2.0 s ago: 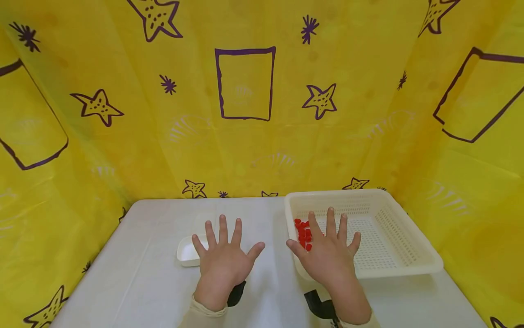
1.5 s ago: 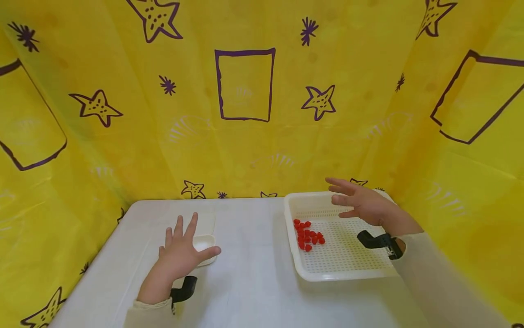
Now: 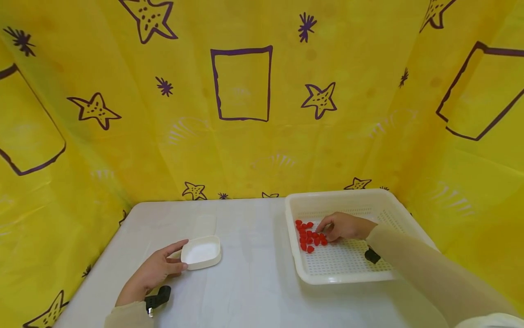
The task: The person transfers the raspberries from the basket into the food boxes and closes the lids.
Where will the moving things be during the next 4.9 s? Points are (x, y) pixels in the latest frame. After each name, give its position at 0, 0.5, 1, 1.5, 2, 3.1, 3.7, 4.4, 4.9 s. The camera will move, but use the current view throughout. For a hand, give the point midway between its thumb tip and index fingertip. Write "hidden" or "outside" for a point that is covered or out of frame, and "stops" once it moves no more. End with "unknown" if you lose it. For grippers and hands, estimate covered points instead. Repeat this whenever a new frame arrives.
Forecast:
red raspberry: (322, 237) (322, 237) (322, 236) (324, 229) (336, 187) (234, 203) (209, 241) (200, 261) (200, 261)
right hand: (319, 239) (320, 240) (320, 239) (323, 231) (335, 189) (230, 204) (204, 244) (203, 248) (201, 208)

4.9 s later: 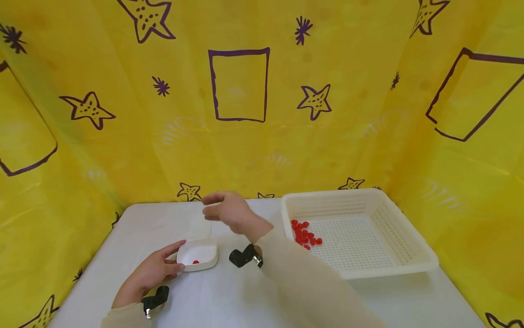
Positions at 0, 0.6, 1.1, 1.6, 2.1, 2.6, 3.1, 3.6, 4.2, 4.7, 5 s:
red raspberry: (318, 241) (318, 241) (318, 241) (318, 241) (318, 241) (318, 240) (319, 237) (316, 207) (242, 208) (203, 237) (201, 247)
right hand: (198, 208) (294, 167) (323, 214) (320, 243) (316, 244) (316, 244) (317, 240) (313, 209) (239, 210) (198, 239) (197, 250)

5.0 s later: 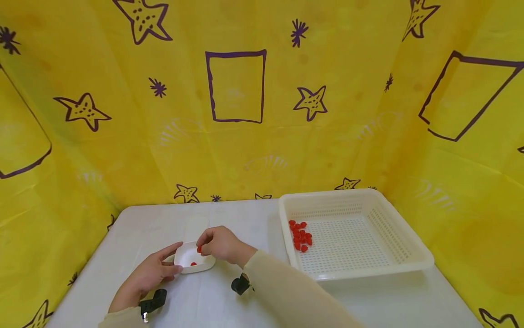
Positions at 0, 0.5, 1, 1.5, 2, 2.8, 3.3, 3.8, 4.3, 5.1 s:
red raspberry: (308, 236) (308, 236) (308, 236) (308, 236) (308, 236) (307, 235) (311, 217) (311, 195) (283, 207) (207, 257)
right hand: (195, 251) (199, 240) (263, 184) (309, 218) (310, 234) (306, 239) (309, 220) (309, 199) (280, 210) (202, 262)

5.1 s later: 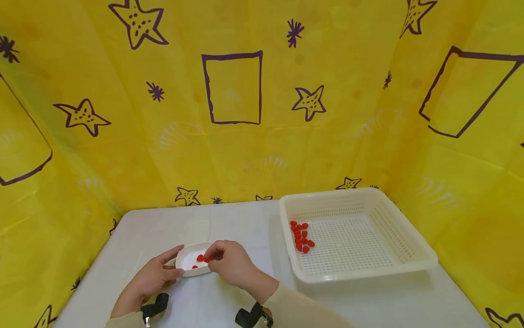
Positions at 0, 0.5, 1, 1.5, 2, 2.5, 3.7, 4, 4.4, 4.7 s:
red raspberry: (311, 243) (311, 243) (311, 243) (311, 243) (311, 243) (311, 243) (309, 241) (310, 240) (313, 221) (313, 202)
right hand: (202, 264) (195, 260) (195, 260) (191, 229) (286, 182) (311, 224) (309, 247) (310, 244) (311, 225) (311, 206)

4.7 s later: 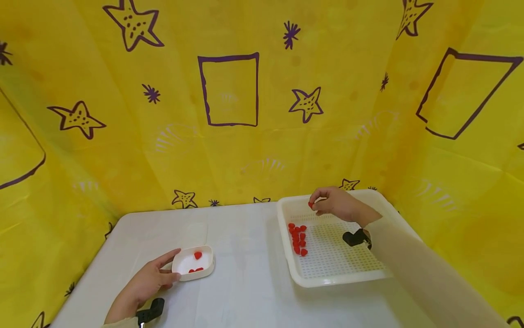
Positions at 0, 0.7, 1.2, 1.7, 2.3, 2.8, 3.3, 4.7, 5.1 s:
red raspberry: (311, 204) (263, 188) (207, 223) (203, 250) (209, 257) stops
right hand: (309, 208) (259, 190) (202, 226) (197, 250) (203, 237) (261, 181) (302, 202) (301, 235) (303, 236)

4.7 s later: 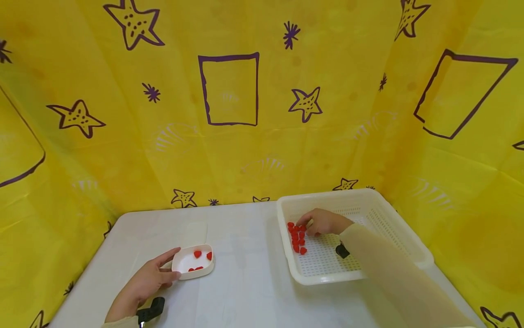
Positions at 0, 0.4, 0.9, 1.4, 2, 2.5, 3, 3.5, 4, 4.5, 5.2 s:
red raspberry: (302, 228) (304, 228) (305, 228) (299, 206) (257, 206) (198, 232) (186, 267) stops
right hand: (300, 234) (302, 234) (304, 233) (297, 211) (253, 209) (195, 236) (191, 246) (204, 226) (270, 183) (301, 215) (301, 237)

